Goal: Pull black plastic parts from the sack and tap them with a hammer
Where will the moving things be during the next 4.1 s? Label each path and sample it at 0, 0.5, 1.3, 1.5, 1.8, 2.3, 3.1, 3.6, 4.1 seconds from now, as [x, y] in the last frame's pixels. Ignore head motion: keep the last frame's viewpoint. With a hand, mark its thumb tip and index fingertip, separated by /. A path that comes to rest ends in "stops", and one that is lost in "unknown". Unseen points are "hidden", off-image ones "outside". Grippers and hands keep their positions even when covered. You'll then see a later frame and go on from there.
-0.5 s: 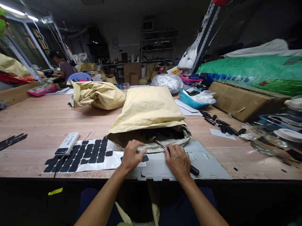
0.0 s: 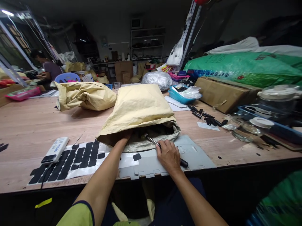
small hammer with black grip: [164, 149] [163, 148] [147, 158] [144, 161] [148, 158] [167, 150] stops
black plastic part: hidden hidden [132, 149] [130, 149] [133, 150] [133, 152] [135, 192] hidden hidden
right hand: [157, 145]/[159, 144] [157, 145]/[159, 144] [148, 159]/[146, 158] [147, 160]/[144, 159] [150, 160]/[148, 158] [159, 145]/[159, 143] stops

